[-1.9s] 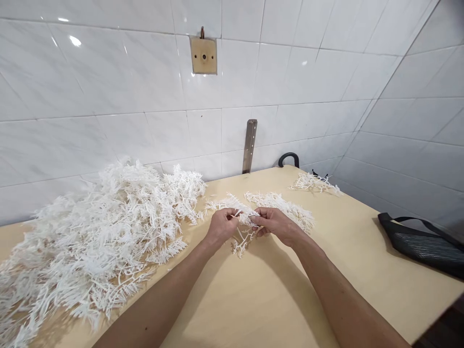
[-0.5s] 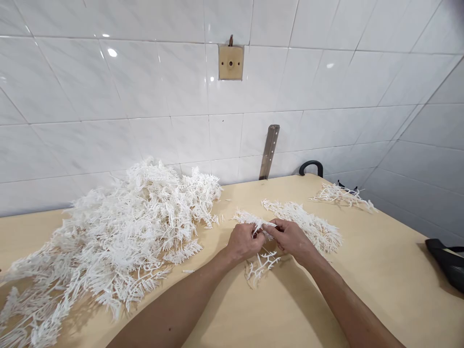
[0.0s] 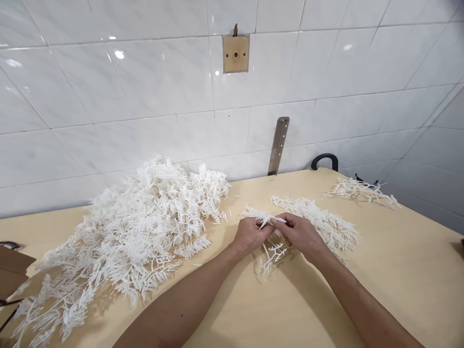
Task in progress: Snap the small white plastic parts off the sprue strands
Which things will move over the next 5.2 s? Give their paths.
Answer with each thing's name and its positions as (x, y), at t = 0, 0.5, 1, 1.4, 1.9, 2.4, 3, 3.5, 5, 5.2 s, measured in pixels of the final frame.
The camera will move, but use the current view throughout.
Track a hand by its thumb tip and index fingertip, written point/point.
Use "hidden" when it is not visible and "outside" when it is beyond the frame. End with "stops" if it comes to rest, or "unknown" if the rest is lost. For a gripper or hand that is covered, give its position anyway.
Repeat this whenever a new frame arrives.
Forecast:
white plastic sprue strand: (268, 238) (269, 242) (269, 240) (264, 229) (266, 231) (269, 233) (267, 232) stops
left hand: (273, 226)/(266, 235) (275, 230)/(266, 239) (279, 231)/(278, 231) (270, 214)/(267, 220) (269, 216)/(266, 221) (270, 221)/(267, 228) (269, 218)/(266, 225) stops

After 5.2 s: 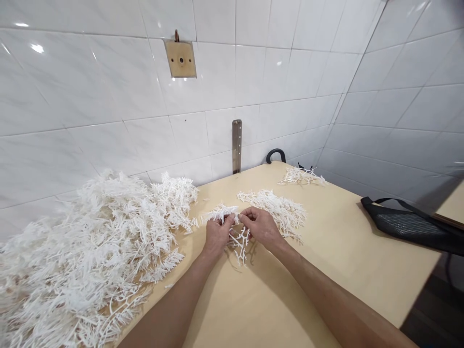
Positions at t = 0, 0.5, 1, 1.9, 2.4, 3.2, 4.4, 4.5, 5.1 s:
left hand: (236, 215)/(234, 223) (235, 215)/(234, 224) (238, 221)/(233, 232) (237, 213)/(234, 220) (237, 214)/(235, 222) (238, 216)/(236, 225) (237, 218)/(234, 228) stops
right hand: (239, 216)/(241, 220) (241, 217)/(238, 219) (246, 219)/(242, 222) (241, 217)/(238, 219) (239, 218)/(238, 218) (240, 216)/(241, 221) (242, 222)/(242, 225) (242, 222)/(241, 225) (259, 210)/(257, 212)

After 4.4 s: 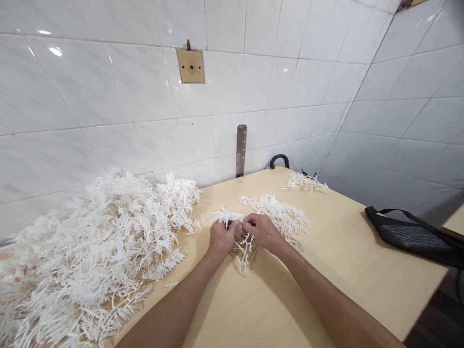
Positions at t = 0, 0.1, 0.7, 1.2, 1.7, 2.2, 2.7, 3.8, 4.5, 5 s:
right hand: (244, 225)/(243, 228) (244, 225)/(243, 228) (261, 214)/(259, 215) (238, 226)/(235, 224) (236, 222)/(239, 226) (236, 222)/(240, 229) (242, 224)/(241, 228) (254, 216)/(255, 216) (236, 221)/(234, 223) (240, 223)/(240, 226)

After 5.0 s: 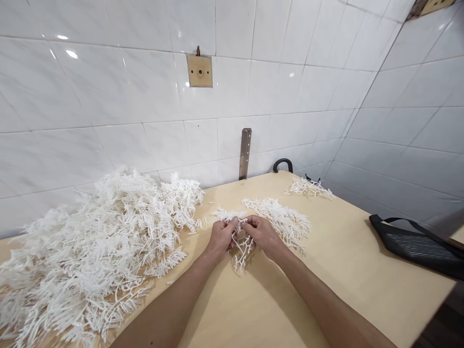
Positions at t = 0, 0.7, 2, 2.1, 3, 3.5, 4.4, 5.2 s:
left hand: (240, 216)/(236, 231) (241, 226)/(239, 234) (239, 222)/(239, 227) (239, 222)/(239, 225) (235, 223)/(235, 230) (235, 220)/(234, 227) (240, 218)/(238, 226) (243, 224)/(238, 233)

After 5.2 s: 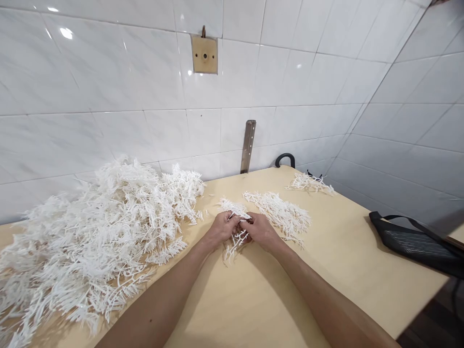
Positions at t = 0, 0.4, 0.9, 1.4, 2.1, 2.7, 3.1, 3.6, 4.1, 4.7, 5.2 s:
right hand: (240, 224)/(241, 225) (242, 220)/(244, 222) (266, 199)/(263, 207) (250, 215)/(248, 215) (250, 217)/(247, 214) (244, 215)/(244, 216) stops

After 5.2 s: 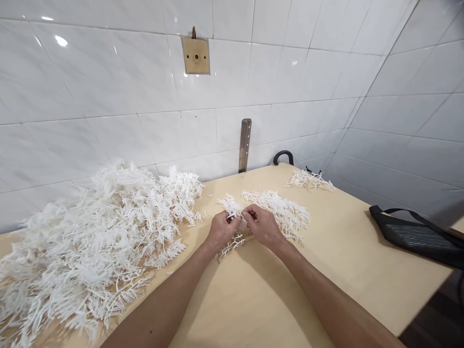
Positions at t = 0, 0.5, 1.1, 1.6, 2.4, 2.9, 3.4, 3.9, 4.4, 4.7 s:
right hand: (244, 212)/(243, 217) (245, 213)/(243, 218) (244, 216)/(240, 221) (246, 218)/(243, 225) (268, 204)/(267, 199) (240, 218)/(239, 222) (241, 218)/(246, 223) (240, 217)/(240, 220) (243, 220)/(241, 221) (253, 215)/(250, 216)

